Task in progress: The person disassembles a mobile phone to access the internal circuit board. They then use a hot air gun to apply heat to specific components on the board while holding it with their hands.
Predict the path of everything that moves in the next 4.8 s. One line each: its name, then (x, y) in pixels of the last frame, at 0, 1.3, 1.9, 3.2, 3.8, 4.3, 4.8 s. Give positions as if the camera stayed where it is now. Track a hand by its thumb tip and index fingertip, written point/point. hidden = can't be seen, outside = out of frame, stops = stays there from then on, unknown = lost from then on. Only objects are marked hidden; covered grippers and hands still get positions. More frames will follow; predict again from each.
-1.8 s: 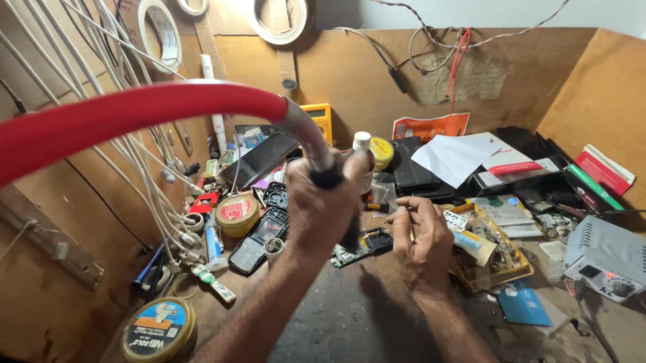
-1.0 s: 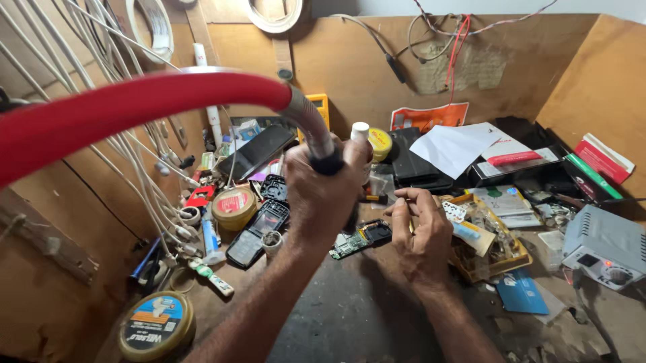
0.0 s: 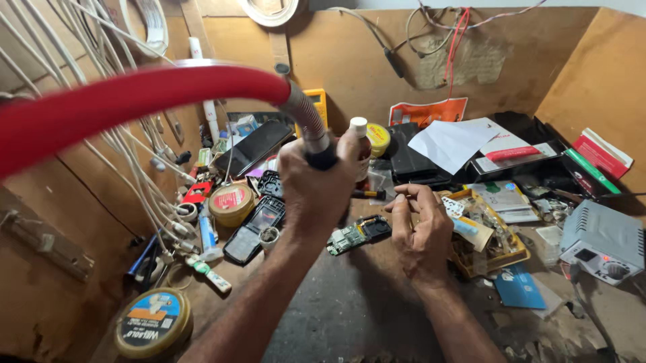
hot air gun with red hose: (321, 157) (321, 165) (320, 165) (288, 159) (295, 160) (310, 165) (319, 159)
left hand: (357, 136)/(358, 155) (361, 140)/(363, 165) (357, 141)/(356, 169) (324, 138)/(313, 166) (331, 138)/(322, 170) (349, 143)/(339, 176) (356, 137)/(359, 165)

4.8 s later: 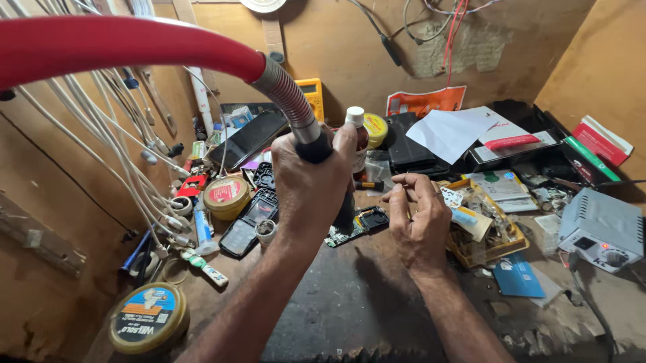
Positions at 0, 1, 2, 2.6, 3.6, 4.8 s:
hot air gun with red hose: (314, 149) (318, 154) (313, 151) (315, 149) (303, 141) (315, 151)
left hand: (353, 126)/(356, 155) (357, 127)/(355, 160) (349, 127)/(346, 159) (355, 119)/(353, 151) (339, 118)/(335, 153) (351, 119)/(349, 157)

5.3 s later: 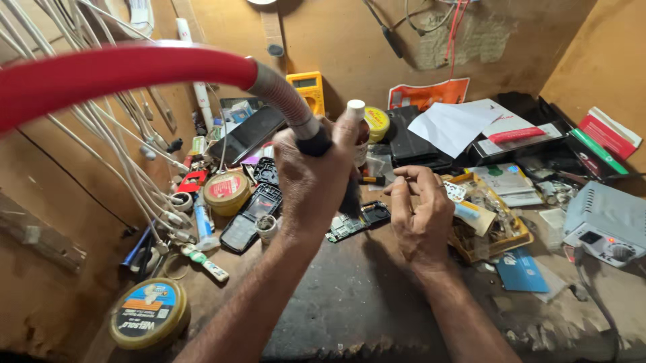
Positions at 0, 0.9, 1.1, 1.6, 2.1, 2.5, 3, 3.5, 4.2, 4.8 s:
left hand: (351, 106)/(355, 138) (350, 110)/(355, 140) (350, 110)/(355, 136) (350, 111)/(355, 140) (346, 111)/(349, 140) (347, 112)/(343, 146) (349, 111)/(350, 144) (355, 116)/(354, 150) (352, 114)/(356, 144) (348, 118)/(348, 149)

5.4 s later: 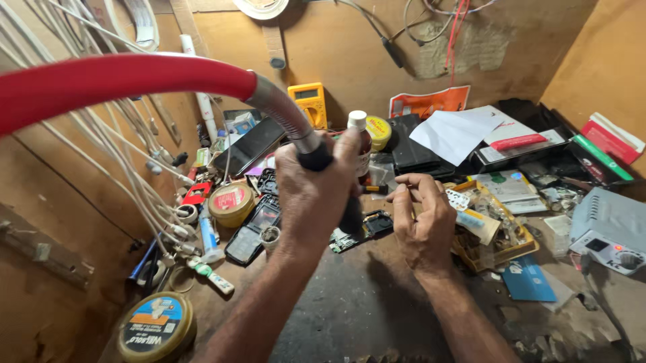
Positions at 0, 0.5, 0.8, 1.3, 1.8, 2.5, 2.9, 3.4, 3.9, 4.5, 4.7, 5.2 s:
hot air gun with red hose: (315, 157) (308, 156) (311, 158) (304, 153) (299, 148) (307, 157) (306, 157) (298, 156) (302, 155) (304, 154) stops
left hand: (351, 131)/(354, 158) (346, 129)/(352, 153) (348, 132)/(348, 162) (343, 125)/(343, 157) (340, 123)/(336, 158) (345, 122)/(343, 155) (346, 127)/(349, 156) (339, 128)/(337, 163) (341, 126)/(343, 159) stops

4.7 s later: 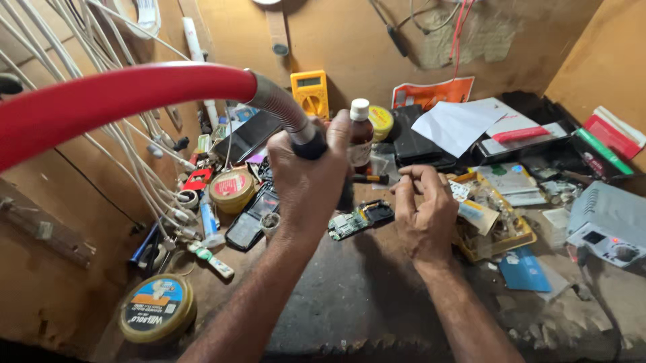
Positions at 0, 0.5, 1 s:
right hand: (407, 177)/(404, 175) (400, 182)/(402, 178) (399, 189)/(402, 195)

